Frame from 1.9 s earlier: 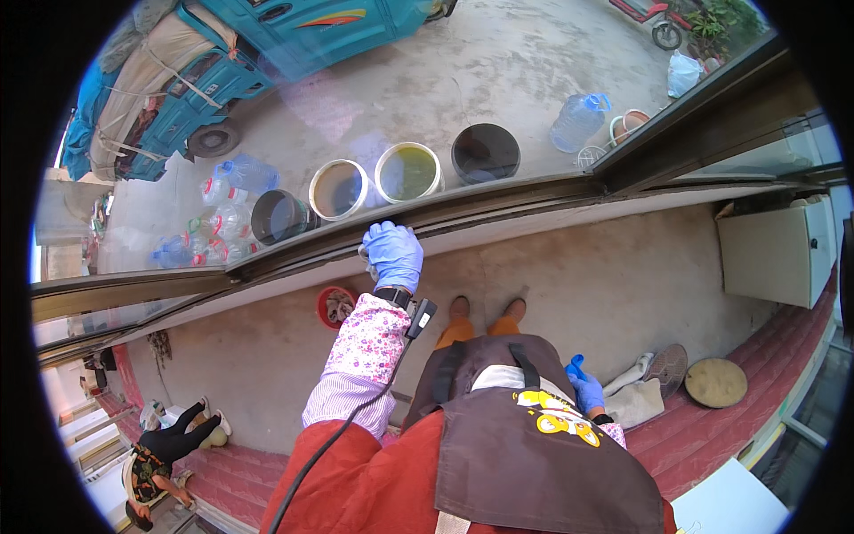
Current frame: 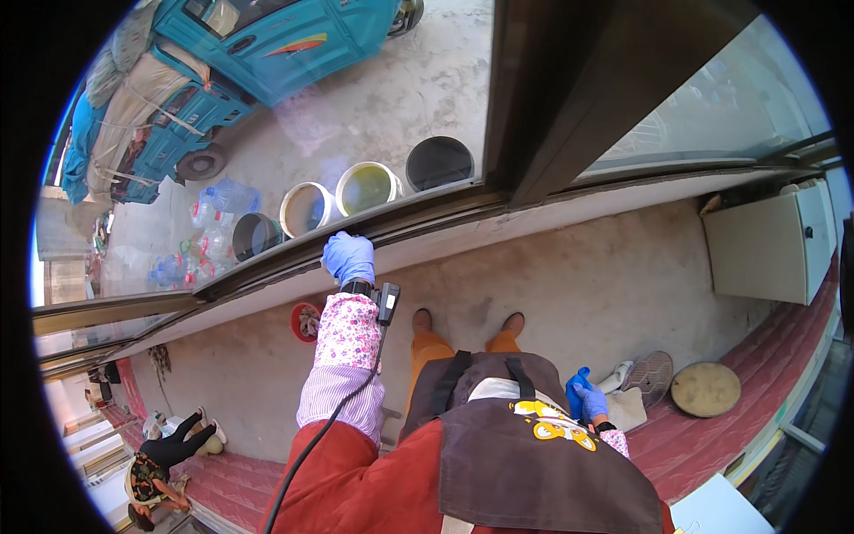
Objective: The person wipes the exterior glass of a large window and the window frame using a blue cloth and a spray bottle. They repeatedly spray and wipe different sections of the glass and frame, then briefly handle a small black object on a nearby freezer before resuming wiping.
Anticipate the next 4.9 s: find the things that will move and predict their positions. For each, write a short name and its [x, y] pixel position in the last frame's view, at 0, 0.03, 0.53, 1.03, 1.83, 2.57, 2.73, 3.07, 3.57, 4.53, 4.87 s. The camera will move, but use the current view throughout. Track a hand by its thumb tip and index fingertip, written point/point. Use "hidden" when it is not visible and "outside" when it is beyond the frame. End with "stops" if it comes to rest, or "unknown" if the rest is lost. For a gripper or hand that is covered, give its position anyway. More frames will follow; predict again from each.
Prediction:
dirty white rag: hidden hidden [421, 238] [448, 228] [498, 261] [524, 287] [563, 299] [606, 304] [594, 278] [578, 317] [627, 341]
blue cloth: [576, 391] [578, 391] [592, 384] [598, 391] [586, 394] [591, 370] [601, 359] [605, 336] [593, 326] [539, 328] [584, 360]
left hand: [359, 233]/[350, 241] [360, 233]/[353, 241] [459, 202]/[454, 210] [485, 202]/[482, 202] [484, 255]/[493, 253] [516, 271]/[521, 275] [546, 268]/[559, 271] [607, 297]/[612, 306] [601, 284]/[609, 283] [546, 269]/[558, 273] [598, 291]/[615, 289]
right hand: [575, 383]/[576, 383] [578, 383]/[578, 383] [590, 379]/[590, 378] [598, 384]/[597, 383] [591, 387]/[588, 386] [591, 372]/[594, 369] [604, 368]/[602, 352] [598, 347]/[597, 331] [598, 351]/[608, 324] unknown

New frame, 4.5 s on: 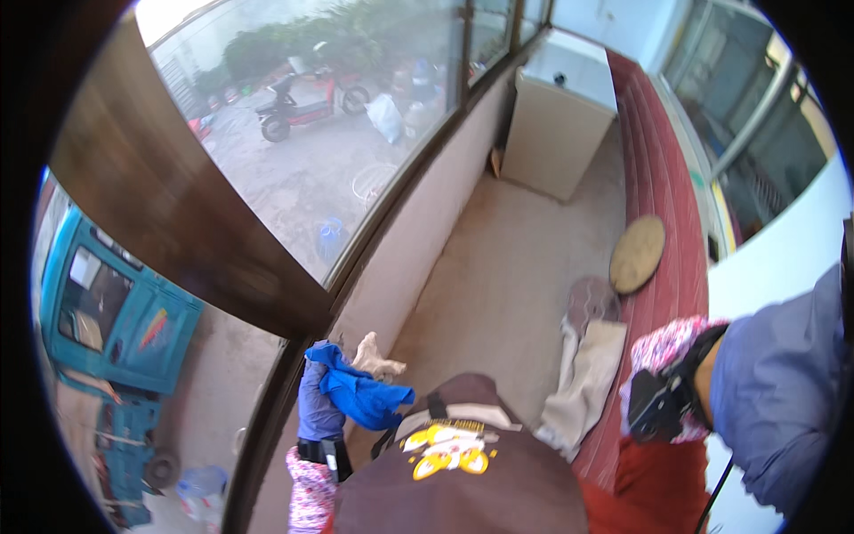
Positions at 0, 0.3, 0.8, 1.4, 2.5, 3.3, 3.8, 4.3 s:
dirty white rag: [374, 359] [399, 338] [365, 324] [403, 299] [399, 182] [563, 135] [574, 82] [574, 67]
blue cloth: [358, 390] [383, 381] [396, 366] [453, 339] [432, 169] [564, 95] [577, 47] [562, 52]
small black plastic case: [559, 79] [559, 79] [559, 79] [559, 79] [559, 79] [559, 79] [559, 79] [538, 80]
left hand: [315, 356]/[328, 351] [323, 340]/[342, 326] [375, 326]/[384, 310] [411, 301]/[433, 289] [399, 168]/[422, 169] [477, 124]/[481, 126] [480, 84]/[481, 85] [501, 73]/[500, 76]

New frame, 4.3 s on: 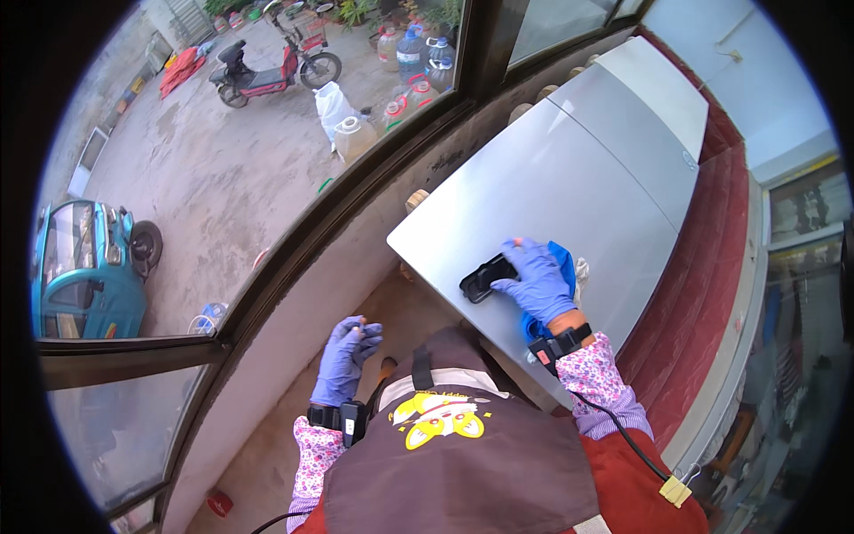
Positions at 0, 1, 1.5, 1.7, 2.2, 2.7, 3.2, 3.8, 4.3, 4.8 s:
small black plastic case: [486, 278] [458, 275] [462, 280] [459, 276] [483, 274] [510, 271] [530, 280] [339, 320] [274, 408] [362, 371]
left hand: [357, 329]/[362, 320] [452, 299]/[438, 262] [452, 301]/[453, 262] [452, 294]/[449, 260] [474, 290]/[464, 255] [493, 274]/[481, 287] [491, 285]/[491, 288] [366, 365]/[282, 265] [362, 387]/[298, 313] [403, 334]/[411, 330]
right hand: [499, 285]/[507, 246] [480, 281]/[460, 253] [480, 278]/[462, 264] [476, 281]/[456, 257] [485, 274]/[480, 250] [519, 255]/[516, 251] [529, 289]/[532, 254] [413, 349]/[387, 158] [320, 403]/[274, 221] [377, 343]/[347, 291]

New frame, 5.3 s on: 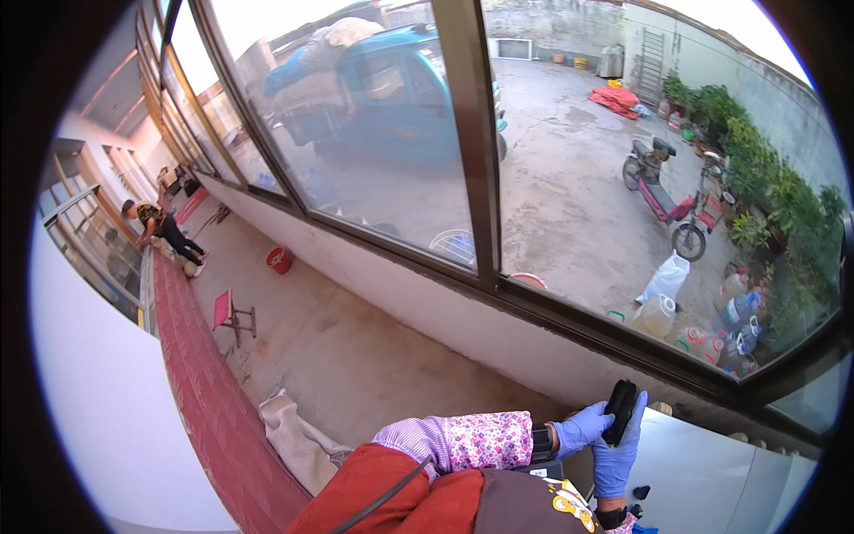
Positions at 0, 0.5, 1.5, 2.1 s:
small black plastic case: [619, 413] [638, 431] [681, 432] [700, 429]
left hand: [615, 417]/[624, 411] [629, 431]/[649, 398] [643, 457]/[675, 369] [640, 510]/[657, 293]
right hand: [591, 430]/[646, 398] [634, 458]/[648, 425] [686, 495]/[725, 398] [730, 520]/[770, 341]

